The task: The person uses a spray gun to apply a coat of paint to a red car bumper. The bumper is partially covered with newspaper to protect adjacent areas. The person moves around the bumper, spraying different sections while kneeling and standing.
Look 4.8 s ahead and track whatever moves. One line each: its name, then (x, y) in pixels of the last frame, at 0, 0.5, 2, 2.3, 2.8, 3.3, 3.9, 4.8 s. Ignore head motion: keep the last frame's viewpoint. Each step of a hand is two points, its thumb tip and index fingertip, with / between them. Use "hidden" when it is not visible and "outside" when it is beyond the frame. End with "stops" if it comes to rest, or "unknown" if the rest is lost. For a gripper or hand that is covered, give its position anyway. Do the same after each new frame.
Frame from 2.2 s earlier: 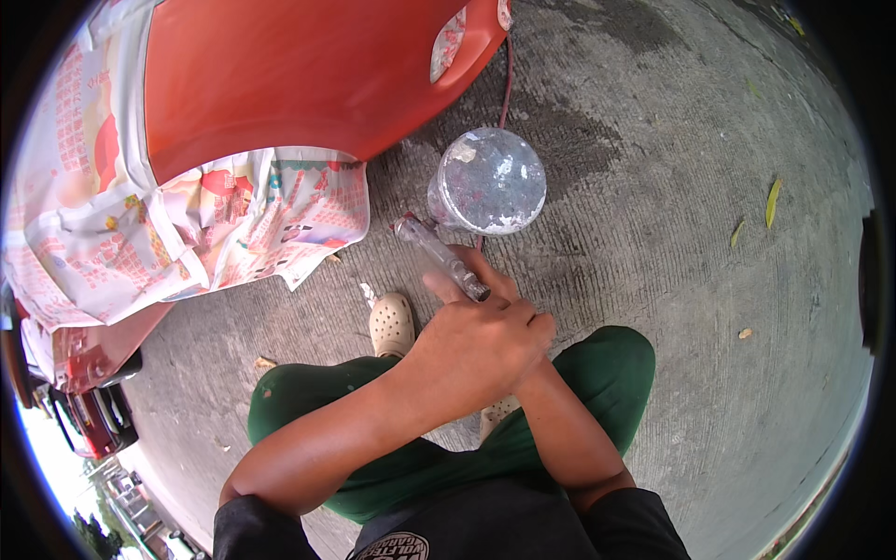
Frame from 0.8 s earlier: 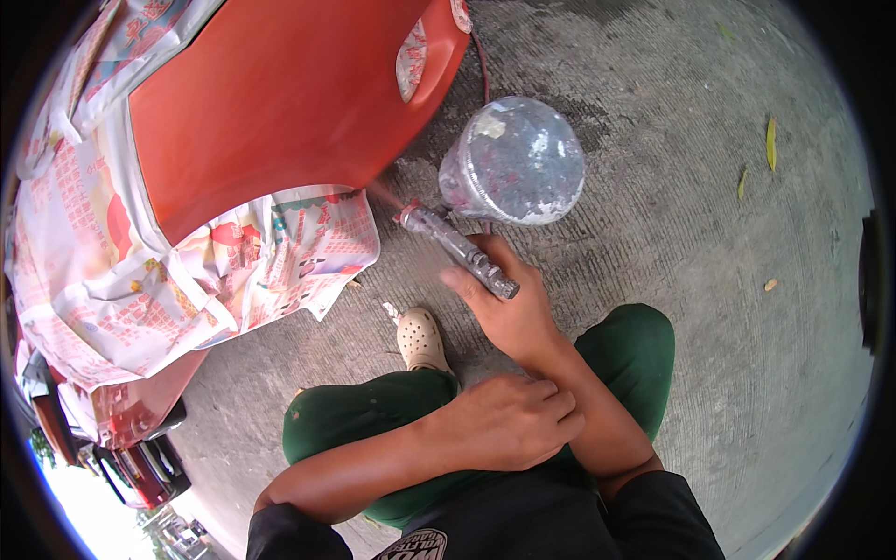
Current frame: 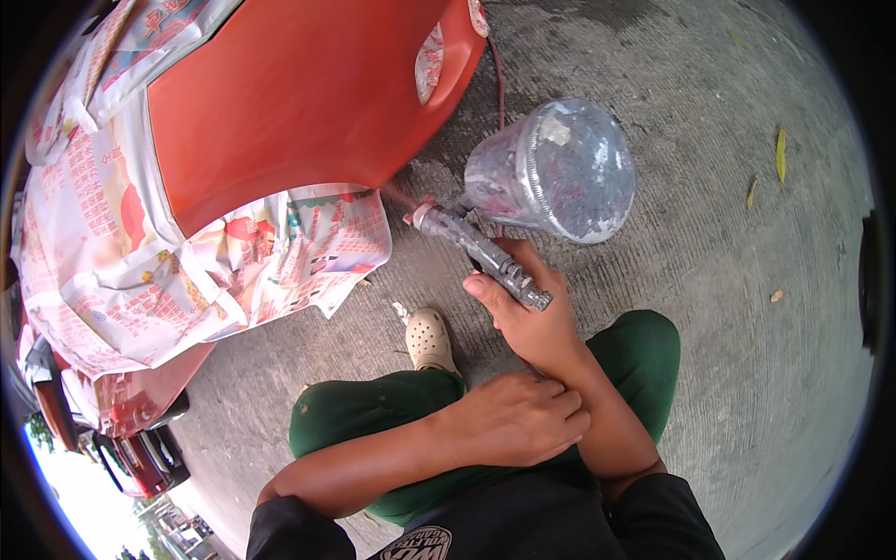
metal spray gun with paint cup: (507, 203) (575, 177) (555, 170) (521, 198) (487, 228) (494, 224) (482, 275) (268, 392)
red air hose: (501, 98) (500, 242) (503, 258) (508, 116) (527, 113) (512, 111) (532, 124) (285, 468)
left hand: (575, 434)/(560, 424) (576, 437)/(554, 426) (584, 437)/(558, 421) (587, 445)/(560, 431) (598, 534)/(587, 518) (563, 518)/(565, 508) outside/(392, 555) (197, 489)/(219, 469)
right hand: (469, 280)/(485, 250) (524, 230)/(530, 230) (517, 216)/(517, 220) (479, 254)/(487, 248) (444, 303)/(453, 278) (450, 274)/(458, 270) (400, 326)/(445, 309) (194, 421)/(240, 399)

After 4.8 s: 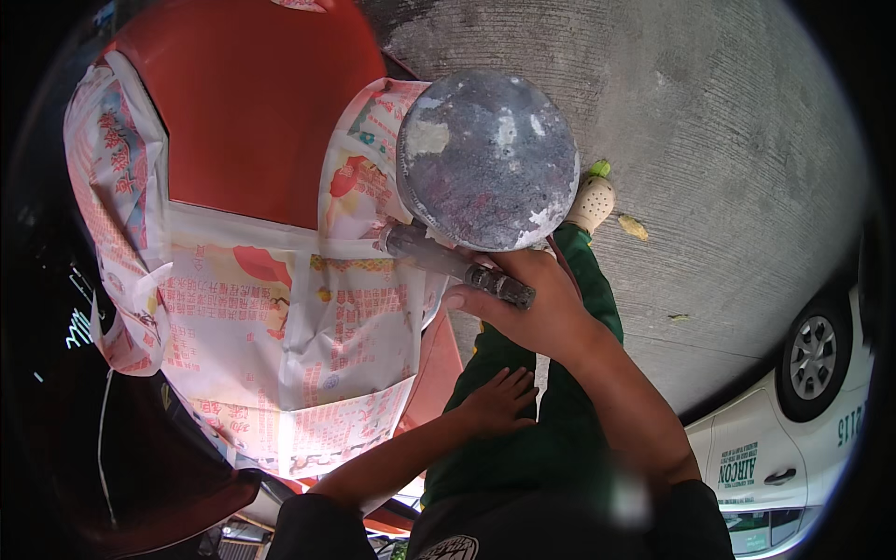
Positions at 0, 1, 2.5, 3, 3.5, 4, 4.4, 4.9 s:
metal spray gun with paint cup: (473, 203) (473, 218) (444, 238) (483, 246) (587, 313) (664, 84) hidden hidden
red air hose: (557, 252) (574, 281) (527, 297) (438, 156) (555, 132) (749, 11) hidden hidden
left hand: (532, 419)/(535, 381) (388, 246)/(385, 202) (481, 327)/(481, 311) (496, 340)/(499, 313) (509, 423)/(486, 370) (548, 248)/(489, 174) outside unknown
right hand: (449, 306)/(465, 245) (454, 312)/(476, 264) (420, 330)/(441, 282) (449, 345)/(466, 299) (575, 372)/(579, 340) (709, 251)/(699, 173) unknown

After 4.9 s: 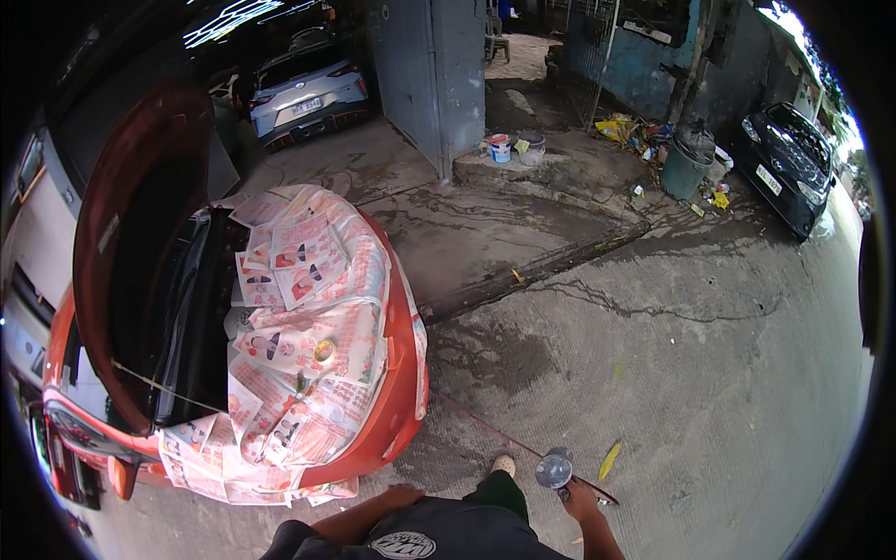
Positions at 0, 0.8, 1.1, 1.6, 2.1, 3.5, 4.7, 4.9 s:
metal spray gun with paint cup: (554, 472) (562, 448) (562, 447) (570, 443) (554, 426) (566, 430) stops
red air hose: (511, 438) (491, 431) (494, 449) (460, 416) (473, 429) stops
left hand: (423, 499)/(423, 495) (485, 441)/(491, 425) (633, 423)/(666, 395) (520, 445)/(521, 429) (427, 550)/(420, 555) (448, 507)/(443, 509) (443, 501)/(441, 503) (443, 496)/(442, 501)
right hand: (560, 494)/(559, 481) (547, 480)/(553, 466) (546, 475)/(552, 462) (553, 469)/(551, 457) (550, 459)/(552, 446) (558, 463)/(560, 449) stops

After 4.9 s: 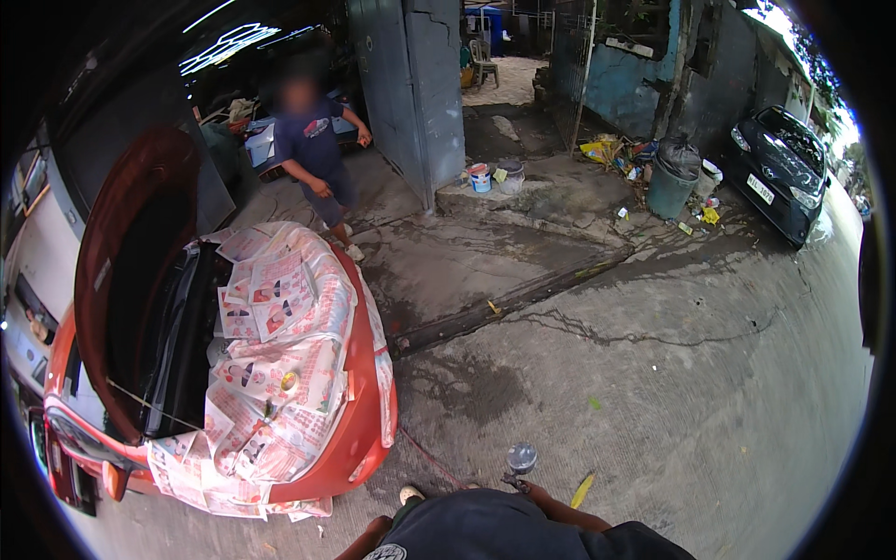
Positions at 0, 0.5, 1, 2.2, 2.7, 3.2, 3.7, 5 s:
metal spray gun with paint cup: (519, 463) (526, 466) (527, 463) (541, 492) (543, 483) (538, 491) (524, 468) (524, 461)
red air hose: (431, 458) (437, 457) (430, 457) (431, 450) (435, 452) (440, 460) (409, 458) (453, 468)
left hand: (394, 521)/(396, 525) (401, 508)/(402, 516) (398, 499)/(398, 512) (222, 75)/(246, 68) (257, 94)/(278, 92) (414, 487)/(412, 484) (358, 426)/(345, 413) (419, 397)/(422, 381)
right hand: (509, 494)/(513, 483) (515, 497)/(518, 485) (514, 495)/(521, 482) (512, 520)/(523, 507) (523, 507)/(531, 497) (518, 517)/(525, 505) (511, 489)/(514, 477) (507, 483)/(517, 467)

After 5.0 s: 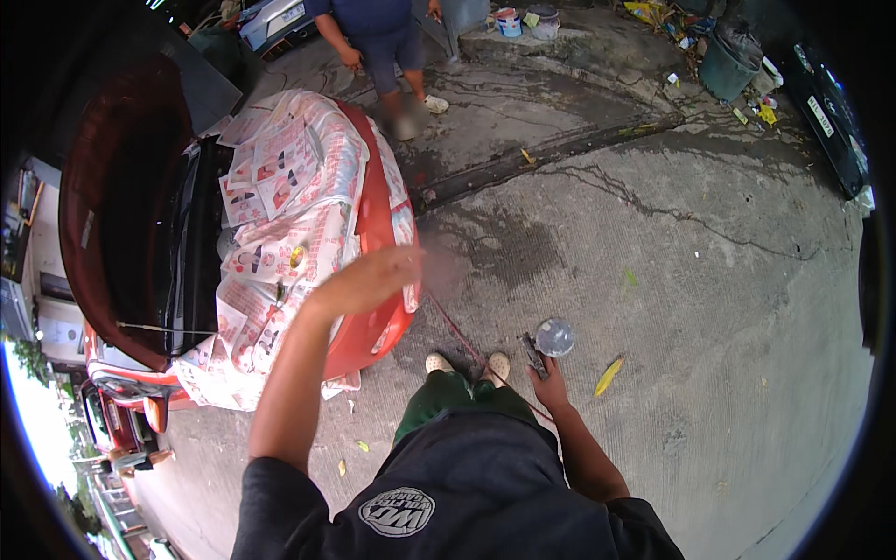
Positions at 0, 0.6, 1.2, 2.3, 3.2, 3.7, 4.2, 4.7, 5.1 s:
metal spray gun with paint cup: (547, 344) (445, 326) (426, 345) (425, 350) (422, 365) (427, 372) (433, 371) (427, 373) (443, 378)
red air hose: (469, 347) (429, 289) (411, 317) (410, 323) (410, 327) (415, 333) stops
left hand: (414, 276)/(421, 252) (455, 386)/(464, 388) (413, 403)/(421, 406) (408, 408)/(415, 408) (403, 425)/(413, 422) (410, 424)/(409, 426) (413, 420)/(416, 423) (407, 432)/(413, 427) (412, 438)/(420, 432)
right hand: (527, 370)/(540, 351) (432, 354)/(438, 345) (402, 365)/(409, 369) (400, 364)/(407, 368) (396, 385)/(402, 388) (406, 388)/(406, 393) (412, 385)/(412, 391) (403, 392)/(404, 398) (415, 397)/(421, 398)

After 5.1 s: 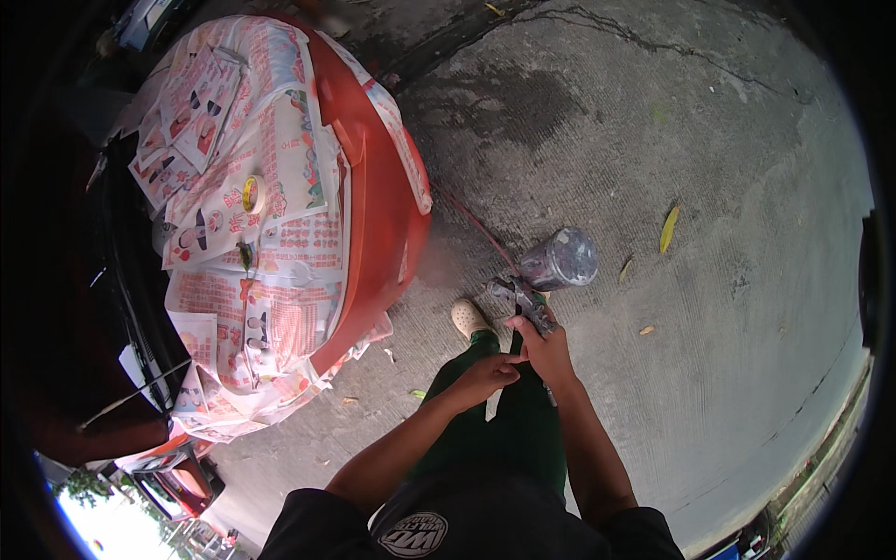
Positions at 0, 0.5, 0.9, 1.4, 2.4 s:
metal spray gun with paint cup: (543, 274) (568, 306) (580, 260) (662, 161) (402, 95)
red air hose: (483, 228) (488, 251) (498, 237) (736, 186) (589, 39)
left hand: (517, 377)/(520, 362) (476, 395)/(479, 378) (494, 354)/(483, 337) (519, 315)/(502, 297) (464, 96)/(464, 110)
right hand: (515, 319)/(518, 317) (545, 363)/(556, 334) (580, 328)/(579, 299) (681, 197)/(675, 170) (473, 139)/(441, 100)

